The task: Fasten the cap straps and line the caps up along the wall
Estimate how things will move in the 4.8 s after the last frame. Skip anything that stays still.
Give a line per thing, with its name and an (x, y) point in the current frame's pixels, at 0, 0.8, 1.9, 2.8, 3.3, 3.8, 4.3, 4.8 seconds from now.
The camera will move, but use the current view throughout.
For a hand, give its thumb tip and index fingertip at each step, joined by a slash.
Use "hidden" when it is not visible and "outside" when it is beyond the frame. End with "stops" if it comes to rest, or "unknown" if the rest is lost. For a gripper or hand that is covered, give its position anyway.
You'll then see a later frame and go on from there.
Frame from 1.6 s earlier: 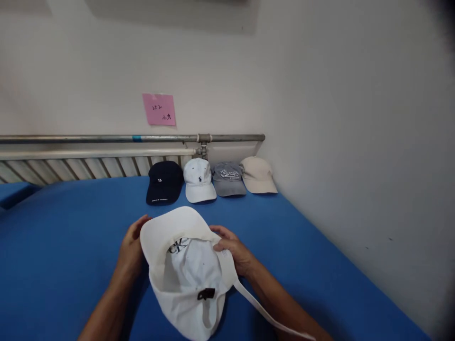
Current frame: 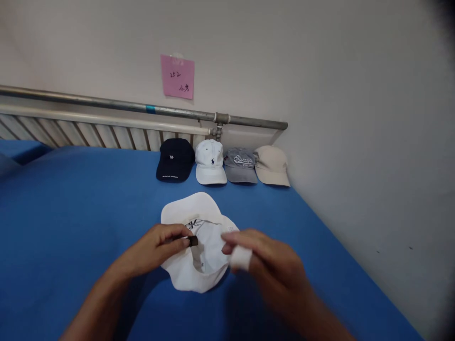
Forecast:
left hand: (192, 241)/(195, 246) (203, 236)/(200, 235) (191, 239)/(188, 246) (193, 242)/(190, 250) (192, 239)/(189, 247) (193, 244)/(189, 249) (195, 249)/(192, 254) (194, 231)/(197, 243)
right hand: (237, 248)/(218, 237) (204, 238)/(202, 237) (205, 240)/(212, 258) (203, 246)/(203, 259) (205, 246)/(206, 255) (208, 250)/(206, 256) (210, 254)/(210, 260) (208, 248)/(209, 256)

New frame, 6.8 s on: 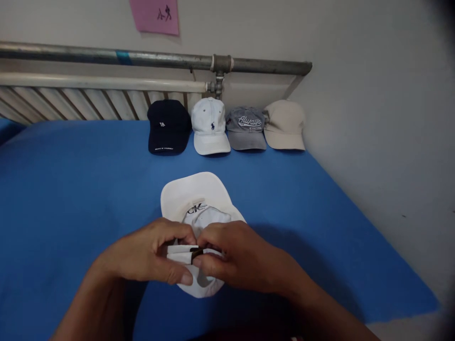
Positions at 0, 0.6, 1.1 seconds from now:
left hand: (190, 282)/(192, 259) (202, 246)/(198, 251) (200, 242)/(194, 250)
right hand: (199, 263)/(198, 259) (205, 243)/(219, 250) (206, 242)/(214, 251)

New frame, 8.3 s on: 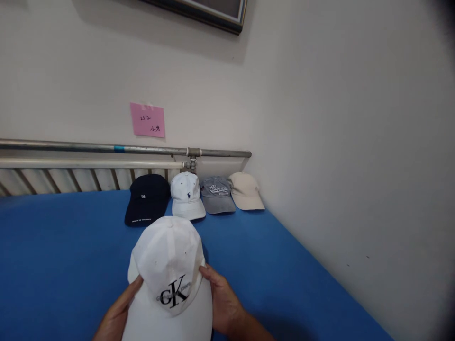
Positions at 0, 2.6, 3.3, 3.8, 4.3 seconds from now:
white cap with black CK logo: (169, 281) (167, 287) stops
left hand: (155, 288)/(163, 273) (150, 287)/(150, 271) (151, 284)/(150, 269) (151, 280)/(159, 269) (150, 280)/(149, 270)

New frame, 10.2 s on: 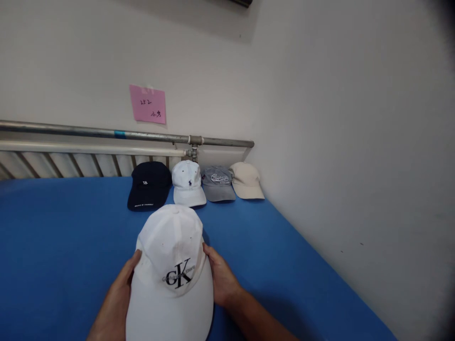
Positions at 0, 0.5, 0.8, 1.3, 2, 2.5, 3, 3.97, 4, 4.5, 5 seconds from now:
left hand: (159, 262)/(163, 251) (160, 261)/(163, 249) (159, 262)/(159, 249) (160, 262)/(162, 249) (158, 265)/(154, 248) (148, 254)/(156, 247) (146, 262)/(152, 249) (139, 263)/(148, 251) (139, 264)/(147, 250) (139, 258)/(151, 245) (136, 255)/(146, 242)
right hand: (202, 242)/(188, 249) (202, 243)/(187, 249) (202, 243)/(187, 249) (202, 243)/(187, 248) (203, 245)/(192, 247) (205, 249)/(193, 242) (206, 252)/(188, 250) (205, 244)/(188, 252) (205, 244)/(188, 253) (206, 240)/(190, 247) (208, 236)/(192, 240)

